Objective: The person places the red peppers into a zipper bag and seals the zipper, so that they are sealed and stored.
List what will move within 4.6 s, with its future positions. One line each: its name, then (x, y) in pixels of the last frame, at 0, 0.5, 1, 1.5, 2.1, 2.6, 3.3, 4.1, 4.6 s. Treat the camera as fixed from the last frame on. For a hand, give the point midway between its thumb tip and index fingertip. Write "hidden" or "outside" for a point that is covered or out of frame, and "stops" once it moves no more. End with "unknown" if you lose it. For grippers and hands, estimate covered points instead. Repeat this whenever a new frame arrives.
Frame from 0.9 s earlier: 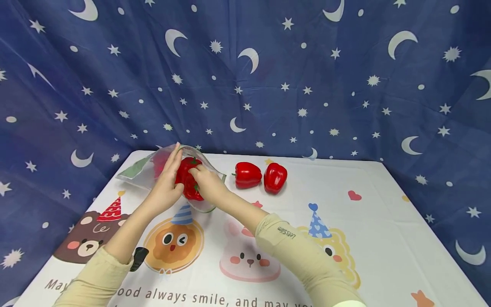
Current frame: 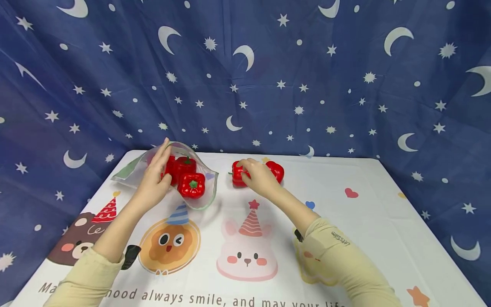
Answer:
red bell pepper: (275, 172) (270, 177) (270, 176) (270, 177) (270, 178) (270, 178) (270, 178) (262, 173) (251, 172)
left hand: (169, 160) (166, 164) (169, 171) (169, 172) (167, 174) (165, 177) (165, 180) (168, 178) (168, 177)
right hand: (239, 171) (264, 168) (270, 170) (276, 174) (274, 174) (275, 176) (274, 175) (265, 169) (254, 168)

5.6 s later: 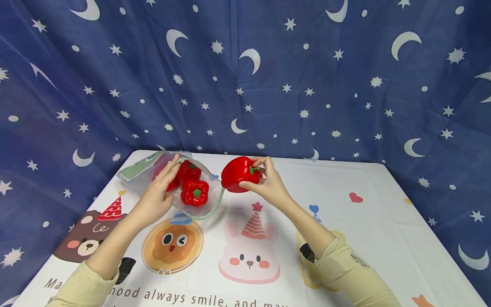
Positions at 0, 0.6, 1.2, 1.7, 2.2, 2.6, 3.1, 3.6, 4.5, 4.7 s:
red bell pepper: (240, 174) (220, 193) (201, 200) (200, 197) (191, 186) (185, 190) (185, 189) stops
left hand: (175, 178) (178, 184) (180, 184) (181, 180) (183, 177) (181, 172) stops
right hand: (247, 174) (225, 196) (206, 205) (205, 201) (194, 188) (187, 185) (185, 183) (215, 175) (246, 168) (248, 169)

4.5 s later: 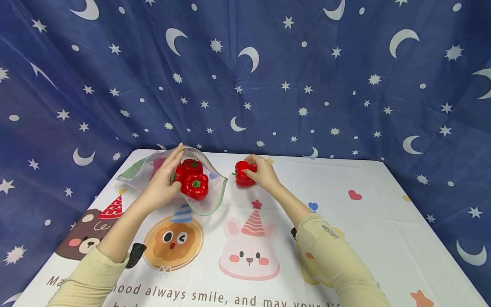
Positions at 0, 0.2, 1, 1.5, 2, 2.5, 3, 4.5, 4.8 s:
red bell pepper: (245, 173) (246, 173) (246, 174) (249, 164) (242, 162) (235, 177) (216, 196) (186, 183) (185, 179)
left hand: (180, 167) (180, 167) (184, 165) (189, 157) (188, 177) (189, 185) (189, 184) (184, 175) (179, 169)
right hand: (245, 166) (247, 167) (251, 172) (254, 163) (246, 159) (239, 176) (222, 196) (189, 189) (207, 175)

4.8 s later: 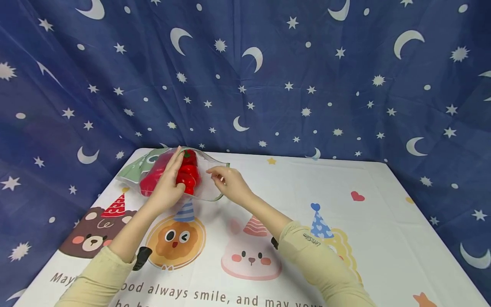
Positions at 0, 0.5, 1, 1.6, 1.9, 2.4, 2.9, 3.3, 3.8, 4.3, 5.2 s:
clear zipper bag with green cartoon print: (173, 172) (175, 172) (181, 163) (197, 141) (195, 161) (174, 136) (208, 164) (206, 172) (210, 171) stops
red bell pepper: (188, 179) (188, 179) (171, 160) (189, 141) (187, 141) (163, 131) hidden hidden hidden hidden hidden
left hand: (183, 168) (181, 167) (160, 150) (145, 127) (130, 89) (118, 100) (185, 182) (213, 186) (223, 190) (221, 193) (217, 193)
right hand: (210, 175) (227, 163) (232, 140) (248, 103) (253, 93) (239, 113) (263, 137) (255, 150) (226, 188) (227, 190) (233, 188)

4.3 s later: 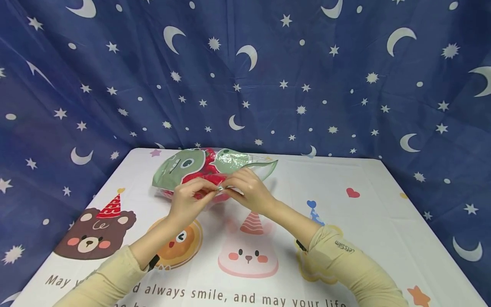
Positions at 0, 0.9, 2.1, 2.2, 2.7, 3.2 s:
left hand: (216, 192) (212, 192) (216, 211) (218, 213) (226, 218) (235, 228)
right hand: (222, 189) (229, 187) (254, 184) (258, 182) (267, 169) (272, 158)

